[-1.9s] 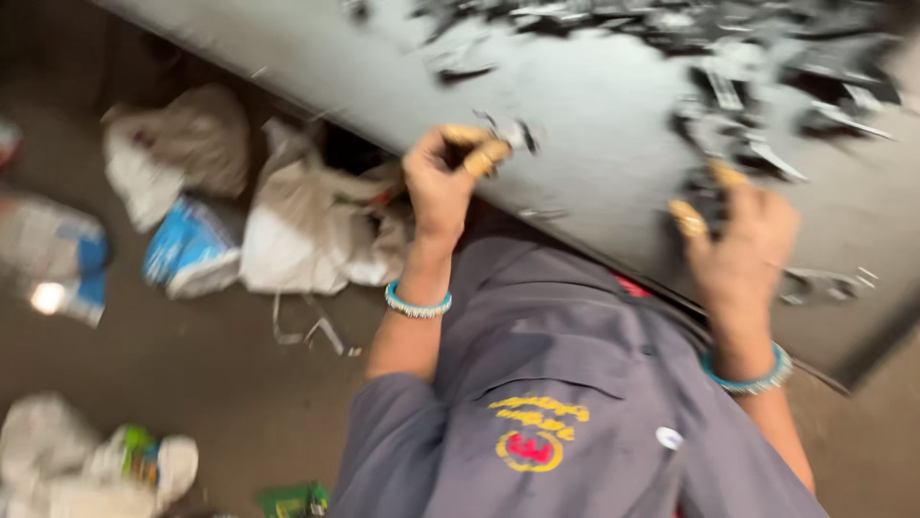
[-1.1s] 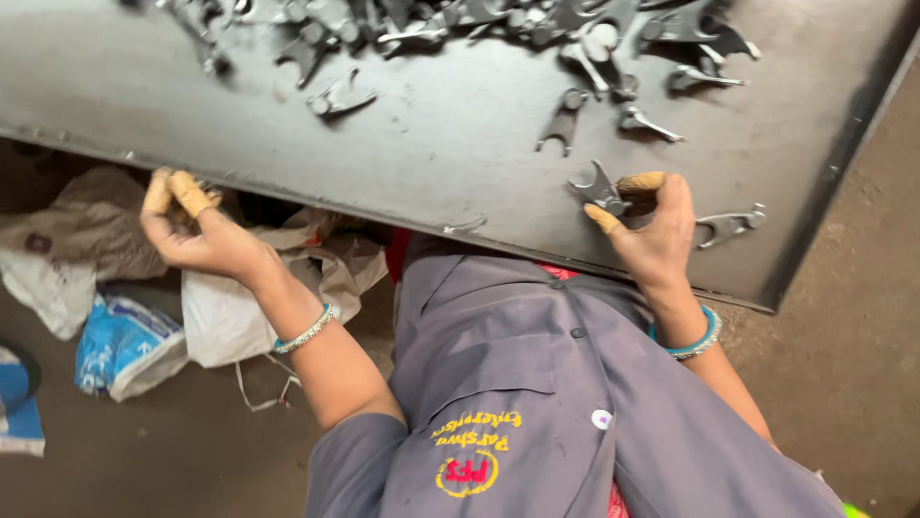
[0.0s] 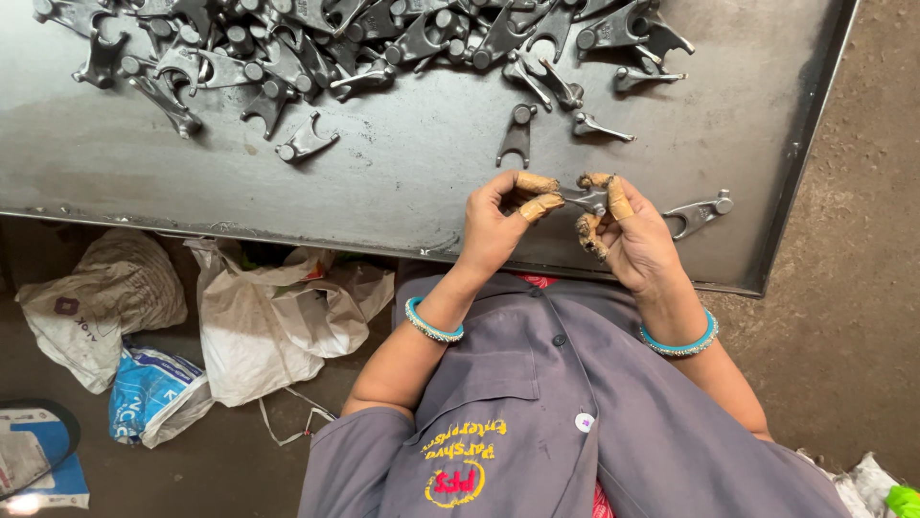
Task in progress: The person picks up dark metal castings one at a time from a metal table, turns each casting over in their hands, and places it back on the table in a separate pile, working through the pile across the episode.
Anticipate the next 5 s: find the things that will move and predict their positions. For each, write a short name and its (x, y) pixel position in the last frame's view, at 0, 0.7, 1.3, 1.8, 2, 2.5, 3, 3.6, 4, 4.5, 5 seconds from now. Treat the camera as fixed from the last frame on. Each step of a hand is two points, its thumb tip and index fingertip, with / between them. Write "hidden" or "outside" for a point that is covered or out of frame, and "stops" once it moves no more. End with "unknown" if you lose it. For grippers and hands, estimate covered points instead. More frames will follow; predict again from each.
dark metal fork casting: (599, 128) (599, 128) (558, 60) (501, 44) (502, 44) (546, 105) (516, 113) (293, 133) hidden hidden hidden
dark metal fork casting: (516, 135) (516, 135) (518, 49) (480, 39) (482, 33) (538, 86) (538, 86) (573, 55) (564, 50) (567, 69) (559, 74)
left hand: (552, 203)/(550, 190) (511, 133)/(512, 120) (526, 83)/(521, 38) (486, 75)/(487, 42) (489, 66)/(488, 47) (537, 122)/(535, 114) (513, 125)/(508, 121) (283, 143)/(277, 152) (293, 108)/(284, 113) (435, 43)/outside (463, 44)/outside
right hand: (619, 184)/(590, 182) (557, 94)/(574, 64) (559, 98)/(568, 84) (515, 71)/(521, 61) (529, 61)/(524, 58) (571, 113)/(559, 109) (556, 112)/(562, 104) (572, 77)/(583, 57) (554, 68)/(577, 51) (582, 61)/(572, 51) (575, 70)/(567, 57)

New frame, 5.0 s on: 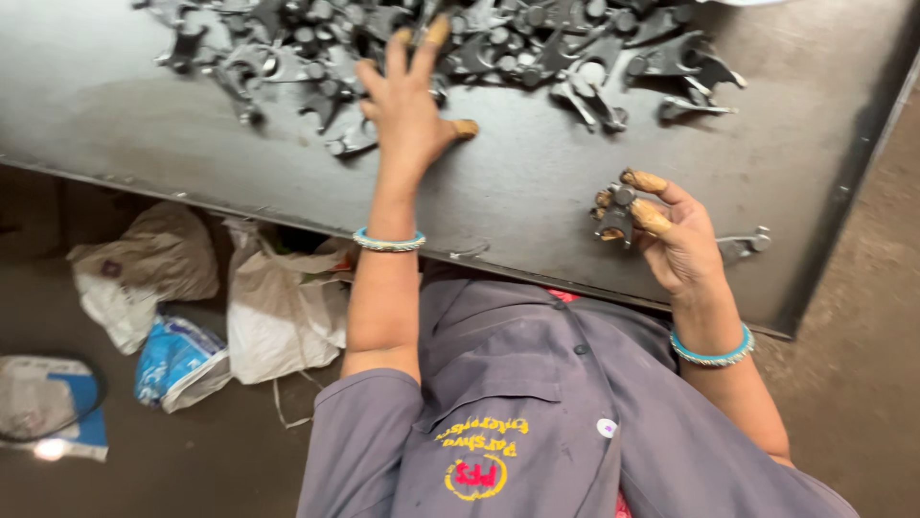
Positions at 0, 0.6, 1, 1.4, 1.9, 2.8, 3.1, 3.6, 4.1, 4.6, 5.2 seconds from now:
dark metal fork casting: (617, 213) (610, 221) (579, 221) (464, 210) (222, 225) hidden hidden hidden hidden hidden hidden
dark metal fork casting: hidden hidden hidden (613, 182) (595, 153) (623, 195) (623, 197) (631, 213) (660, 219) (634, 220) (622, 207)
dark metal fork casting: (352, 138) (352, 138) (352, 138) (352, 138) (352, 138) (352, 138) (393, 164) hidden hidden hidden hidden
bunch of dark metal castings: hidden hidden hidden hidden hidden (316, 86) (355, 128) (527, 172) hidden hidden hidden
left hand: (471, 135)/(442, 27) (569, 215)/(574, 146) (577, 249)/(568, 205) (463, 213)/(456, 187) (205, 237)/(198, 238) (353, 114)/(265, 33) (388, 161)/(314, 84) (533, 224)/(499, 136) (598, 212)/(579, 150) (588, 238)/(584, 211) (581, 232)/(576, 208)
right hand: (644, 207)/(630, 177) (626, 226)/(626, 195) (606, 235)/(612, 204) (582, 181)/(595, 142) (604, 178)/(597, 156) (613, 214)/(650, 187) (609, 213)/(650, 186) (617, 228)/(654, 208) (691, 228)/(672, 216) (655, 232)/(641, 232) (654, 210)/(640, 209)

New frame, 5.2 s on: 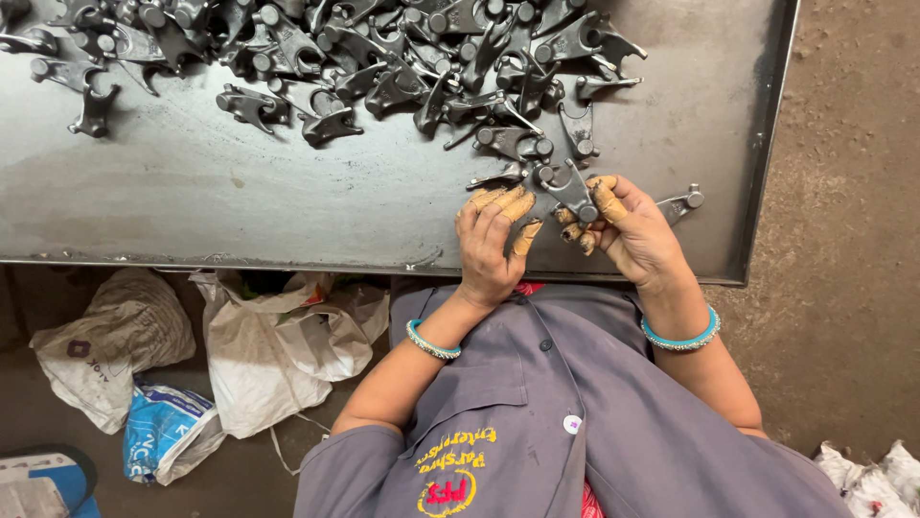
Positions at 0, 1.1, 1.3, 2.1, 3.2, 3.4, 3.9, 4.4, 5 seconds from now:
dark metal fork casting: (571, 193) (261, 352) (278, 373) hidden hidden hidden hidden hidden hidden
dark metal fork casting: (537, 213) (537, 213) (570, 195) (592, 195) (333, 236) (243, 278) hidden hidden hidden
dark metal fork casting: hidden hidden hidden (572, 167) (553, 162) (570, 166) (561, 182) (574, 194) (538, 216)
left hand: (532, 227)/(520, 203) (248, 332)/(235, 348) (259, 369)/(252, 374) (231, 199)/(211, 201) (318, 226)/(312, 226) (215, 275)/(211, 279) (163, 277)/(150, 283) (523, 211)/(515, 183) (515, 216)/(507, 207)
right hand: (604, 189)/(590, 190) (649, 179)/(649, 158) (641, 182)/(639, 164) (596, 217)/(621, 185) (560, 193)/(559, 157) (573, 199)/(579, 171) (561, 204)/(574, 180) (596, 190)/(589, 157) (562, 218)/(568, 191)

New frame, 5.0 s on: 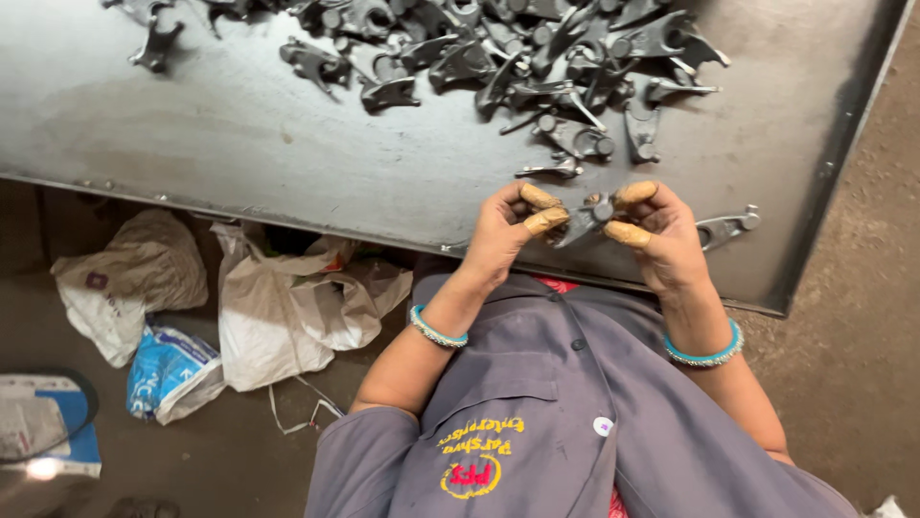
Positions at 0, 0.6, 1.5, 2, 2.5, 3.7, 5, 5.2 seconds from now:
dark metal fork casting: (584, 219) (238, 235) hidden hidden hidden hidden hidden hidden
dark metal fork casting: (551, 170) (562, 179) (593, 194) (600, 197) (621, 162) hidden hidden hidden
dark metal fork casting: (589, 142) (589, 142) (589, 142) (589, 142) (589, 142) (608, 200) (590, 216) (640, 194)
dark metal fork casting: (559, 129) (559, 129) (559, 129) (559, 129) (559, 129) (556, 169) (592, 187) (592, 187)
left hand: (559, 215)/(552, 205) (220, 234)/(207, 243) (392, 144)/(376, 134) (570, 216)/(561, 197) (557, 194)/(542, 166) (556, 183)/(555, 150) (564, 204)/(571, 207) (532, 188)/(540, 190)
right hand: (610, 225)/(620, 198) (586, 204)/(597, 178) (606, 215)/(629, 184) (640, 190)/(607, 188) (637, 171)/(638, 156) (621, 212)/(644, 190) (612, 213)/(613, 212) (620, 206)/(625, 188)

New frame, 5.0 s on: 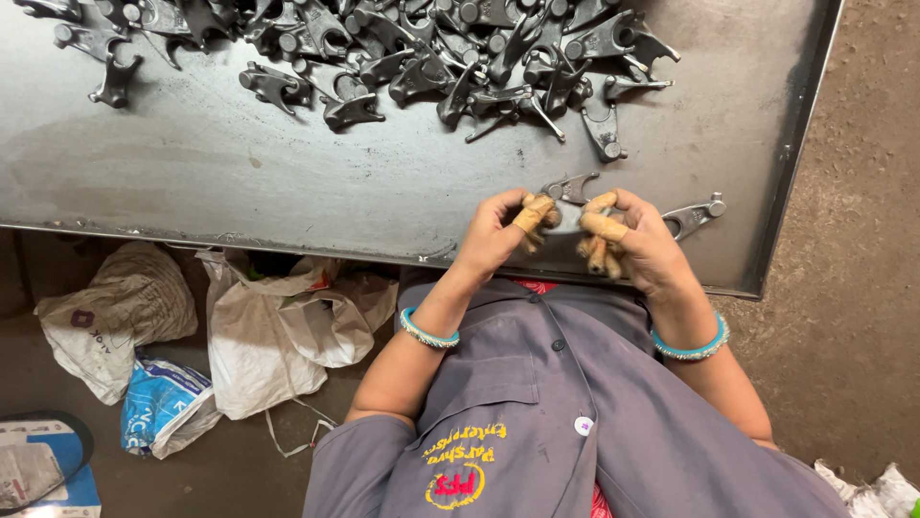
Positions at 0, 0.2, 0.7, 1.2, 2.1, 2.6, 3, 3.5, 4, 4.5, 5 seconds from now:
dark metal fork casting: (604, 134) (604, 134) (604, 134) (604, 134) (604, 134) (604, 134) (604, 134) (604, 134) (611, 151) (610, 182) (656, 68)
dark metal fork casting: (569, 219) (619, 192) hidden hidden hidden hidden hidden hidden hidden hidden hidden
dark metal fork casting: (568, 189) (568, 189) (574, 199) (583, 214) (572, 206) (571, 220) (565, 217) (641, 105) hidden hidden hidden
left hand: (541, 209)/(549, 212) (506, 195)/(516, 197) (510, 197)/(512, 172) (556, 227)/(558, 200) (542, 211)/(547, 201) (545, 221)/(545, 199) (539, 216)/(542, 199) (549, 227)/(540, 220) (545, 228)/(540, 209) (538, 225)/(533, 207) (534, 225)/(528, 210)
right hand: (591, 215)/(592, 214) (598, 207)/(601, 188) (569, 214)/(568, 183) (614, 216)/(622, 174) (596, 217)/(587, 201) (593, 226)/(616, 182) (587, 233)/(592, 196) (661, 124)/(659, 122) (598, 172)/(628, 162) (654, 178)/(632, 184) (661, 122)/(665, 93)

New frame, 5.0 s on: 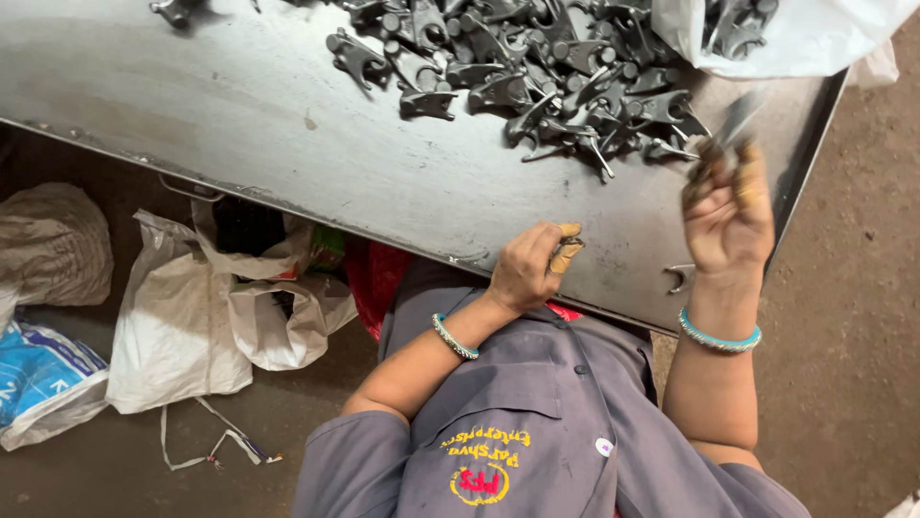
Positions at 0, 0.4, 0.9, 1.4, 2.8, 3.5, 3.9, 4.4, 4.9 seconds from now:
dark metal fork casting: (595, 155) (602, 157) (609, 253) (597, 294) (587, 274) hidden hidden hidden hidden
dark metal fork casting: hidden hidden hidden hidden hidden (596, 268) (599, 283) (607, 286) (612, 284)
dark metal fork casting: hidden hidden hidden hidden (503, 249) (512, 264) (544, 247) (561, 240) (551, 224)
bunch of dark metal castings: hidden hidden (516, 131) (522, 161) (579, 224) (579, 224) (583, 222) (587, 212) (587, 212)
left hand: (574, 246)/(572, 231) (572, 252)/(571, 223) (513, 174)/(522, 80) (516, 209)/(526, 132) (573, 266)/(578, 257) (538, 305)/(525, 221) (562, 268)/(552, 207) (579, 266)/(581, 227) (584, 278)/(584, 264)
right hand: (720, 175)/(723, 153) (588, 177)/(610, 135) (621, 259)/(627, 242) (609, 316)/(601, 288) (611, 287)/(601, 274) (614, 270)/(648, 218) (593, 296)/(624, 278) (617, 302)/(632, 277) (637, 296)/(622, 271)

